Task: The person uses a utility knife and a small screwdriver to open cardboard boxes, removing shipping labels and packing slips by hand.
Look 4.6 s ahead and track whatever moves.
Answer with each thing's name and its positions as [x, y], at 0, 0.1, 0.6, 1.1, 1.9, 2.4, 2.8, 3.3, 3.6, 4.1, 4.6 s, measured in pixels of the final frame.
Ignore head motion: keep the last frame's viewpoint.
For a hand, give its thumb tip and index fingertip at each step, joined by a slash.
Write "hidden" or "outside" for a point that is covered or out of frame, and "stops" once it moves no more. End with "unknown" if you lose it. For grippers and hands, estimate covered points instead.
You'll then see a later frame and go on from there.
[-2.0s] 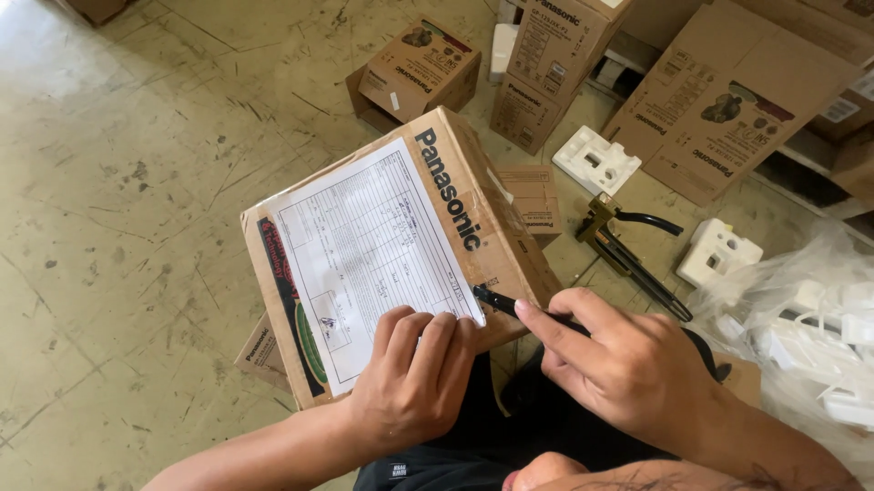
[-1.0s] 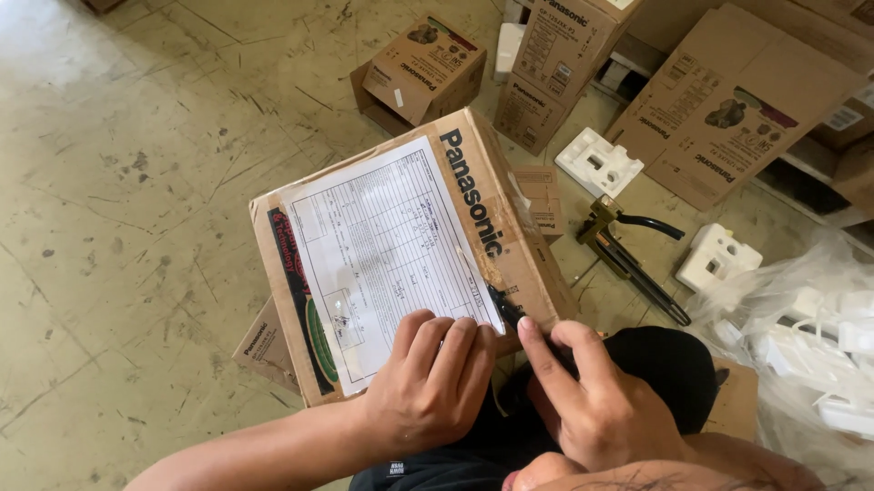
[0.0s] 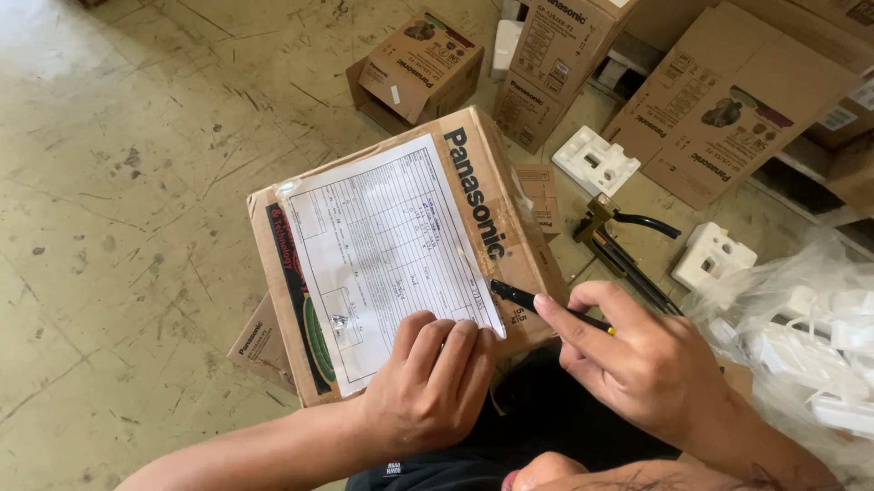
worn taped Panasonic cardboard box: [407, 255] [408, 255] [408, 255] [409, 268] [438, 347] [435, 363] [421, 361] [412, 357] stops
white printed packing slip: [389, 262] [390, 262] [387, 259] [405, 264] [360, 349] [404, 340] [402, 335] [392, 334] [396, 332] stops
black utility knife: [546, 306] [547, 306] [665, 242] [479, 71] [570, 301] [606, 302] [578, 293] [574, 314] [587, 333] [595, 344] [596, 351]
left hand: [485, 344]/[486, 326] [484, 343]/[487, 326] [478, 345]/[480, 329] [455, 370]/[459, 351] [376, 291]/[382, 273] [391, 282]/[402, 279] [403, 276]/[437, 275] [406, 275]/[426, 277] [406, 273]/[430, 272] [407, 268]/[430, 269] [406, 260]/[442, 261]
right hand: [573, 341]/[547, 302] [574, 337]/[546, 299] [649, 277]/[621, 243] [504, 93]/[482, 106] [585, 338]/[566, 328] [632, 325]/[603, 289] [626, 301]/[577, 287] [623, 310]/[574, 307] [638, 339]/[595, 328] [647, 359]/[597, 346] [648, 374]/[598, 352]

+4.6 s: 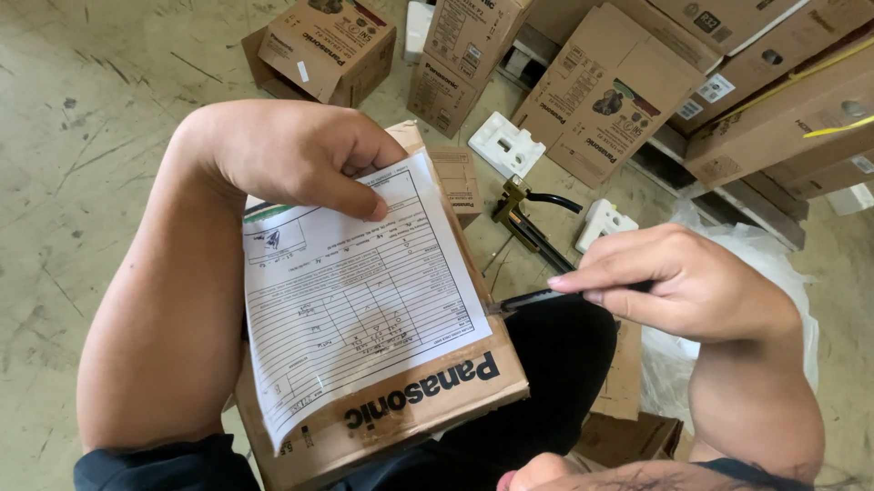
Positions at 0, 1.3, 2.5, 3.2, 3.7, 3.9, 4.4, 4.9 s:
worn taped Panasonic cardboard box: [380, 314] [381, 310] [402, 308] [402, 309] [401, 303] [401, 306] [399, 308] [399, 314]
white printed packing slip: [361, 289] [358, 288] [375, 267] [377, 267] [374, 260] [377, 263] [375, 267] [374, 271]
black utility knife: [553, 293] [555, 355] [591, 299] [580, 320] [593, 303] [585, 295] [582, 277] [581, 282]
left hand: [364, 217]/[400, 218] [360, 212]/[398, 214] [378, 185]/[401, 178] [378, 184]/[403, 176] [371, 176]/[396, 167] [373, 181]/[394, 176] [374, 184]/[398, 181] [377, 187]/[399, 183]
right hand: [598, 308]/[557, 293] [611, 388]/[561, 352] [628, 317]/[595, 288] [622, 363]/[592, 319] [630, 329]/[598, 293] [615, 315]/[585, 282] [638, 290]/[588, 268] [628, 293]/[581, 271]

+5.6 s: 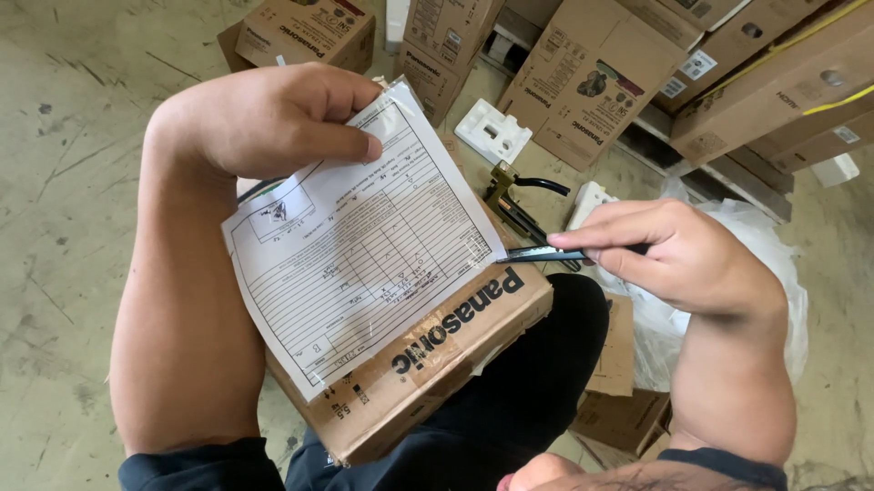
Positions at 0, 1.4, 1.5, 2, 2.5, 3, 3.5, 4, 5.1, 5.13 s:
black utility knife: [560, 254] [558, 276] [553, 277] [554, 279] [543, 278] [542, 278] [543, 287] [539, 291] [531, 302] [531, 302]
right hand: [606, 263]/[562, 246] [596, 295]/[558, 272] [597, 296]/[556, 271] [595, 296]/[554, 273] [579, 291]/[542, 268] [584, 296]/[537, 271] [584, 302]/[536, 275] [585, 308]/[532, 283] [574, 317]/[524, 293] [572, 316]/[523, 294]

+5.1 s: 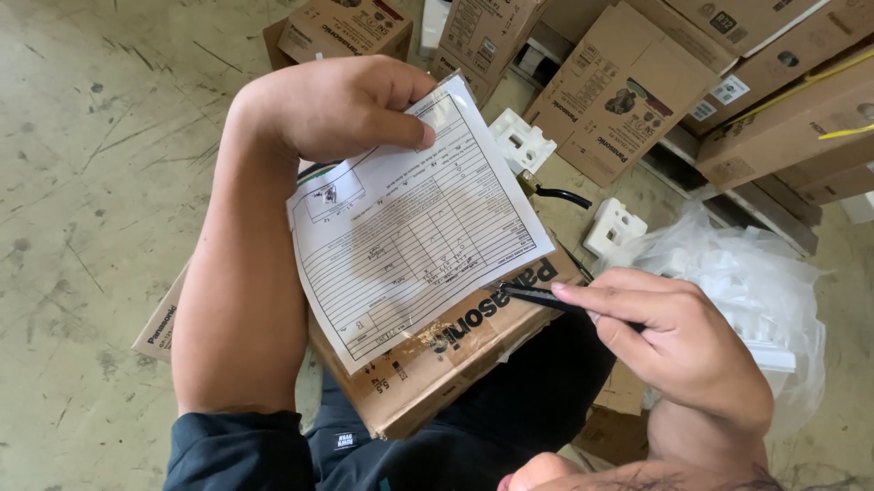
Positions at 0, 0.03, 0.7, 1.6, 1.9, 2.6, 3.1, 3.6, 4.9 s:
black utility knife: [560, 301] [560, 302] [556, 306] [547, 299] [536, 305] [578, 282] [544, 294] [543, 300] [530, 309]
left hand: [412, 145]/[427, 141] [411, 144]/[428, 140] [415, 143]/[434, 133] [411, 137]/[433, 125] [411, 135]/[433, 125] [397, 136]/[442, 123] [418, 130]/[448, 121] [417, 132]/[441, 123] [421, 126]/[448, 117]
right hand: [601, 321]/[555, 292] [599, 320]/[555, 293] [597, 325]/[554, 300] [582, 320]/[547, 291] [583, 328]/[543, 301] [612, 303]/[574, 270] [584, 311]/[542, 287] [587, 319]/[544, 296] [563, 328]/[526, 301]

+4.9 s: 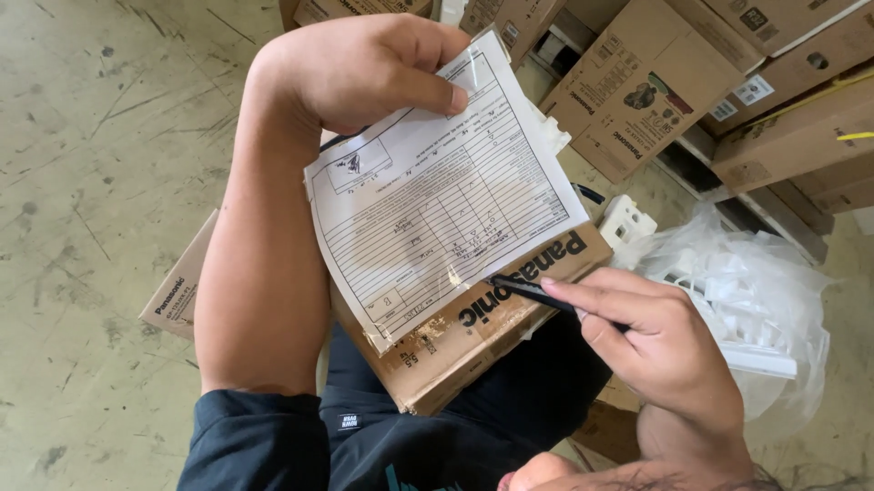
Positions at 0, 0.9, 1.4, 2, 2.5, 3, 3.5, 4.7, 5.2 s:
worn taped Panasonic cardboard box: [453, 252] [456, 247] [457, 248] [458, 249] [461, 250] [465, 252] [458, 256] [347, 154] [354, 103]
white printed packing slip: [444, 191] [443, 187] [440, 185] [442, 187] [444, 187] [450, 180] [454, 145] hidden hidden
black utility knife: [549, 299] [536, 309] [530, 305] [520, 318] [510, 317] [505, 324] [549, 326] [543, 155] [487, 132]
left hand: [449, 106]/[476, 98] [446, 106]/[476, 94] [449, 104]/[475, 91] [450, 106]/[474, 91] [452, 106]/[475, 91] [461, 97]/[486, 82] [454, 54]/[469, 35] unknown
right hand: [582, 318]/[546, 290] [576, 328]/[535, 297] [569, 327]/[533, 295] [568, 337]/[526, 306] [555, 338]/[520, 305] [562, 344]/[522, 313] [596, 330]/[562, 311] [507, 182]/[483, 173] [455, 128]/[438, 150]

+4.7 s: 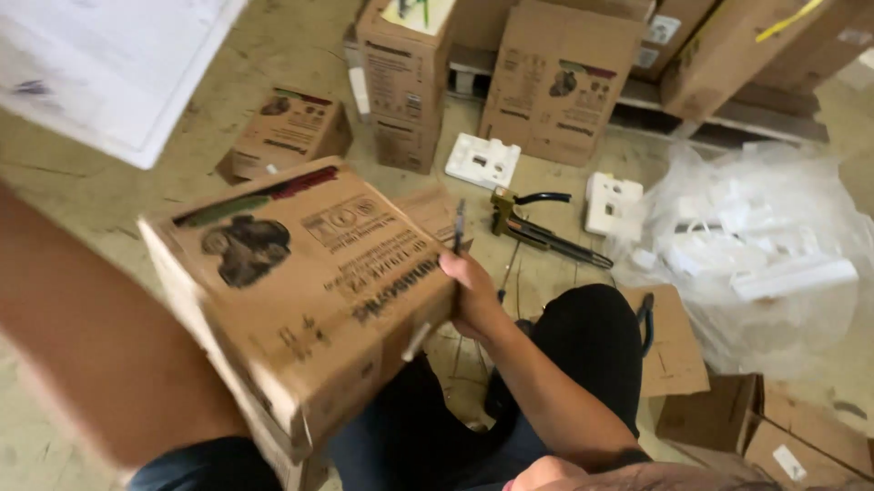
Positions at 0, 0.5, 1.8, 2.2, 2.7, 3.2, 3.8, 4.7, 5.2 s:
worn taped Panasonic cardboard box: [300, 293] [299, 227] [258, 262] stops
white printed packing slip: hidden hidden [313, 230] [395, 275] [414, 224] [399, 258] [409, 249] [414, 248] [416, 242]
black utility knife: [459, 232] [417, 211] [473, 333] [475, 348] stops
closed Panasonic cardboard box: [426, 215] [426, 215] [426, 215] [440, 213] [442, 246] [415, 226] stops
bunch of green-capped pens: [414, 10] [414, 10] [414, 10] [414, 10] [414, 10] [414, 10] [414, 10] [414, 69] [448, 159]
right hand: [448, 256]/[429, 249] [393, 209]/[391, 230] [486, 337]/[482, 344] [488, 229]/[490, 226] [471, 225]/[471, 249] [446, 196]/[446, 211] [485, 96]/[485, 99] [444, 84]/[435, 105] [463, 190]/[468, 188]

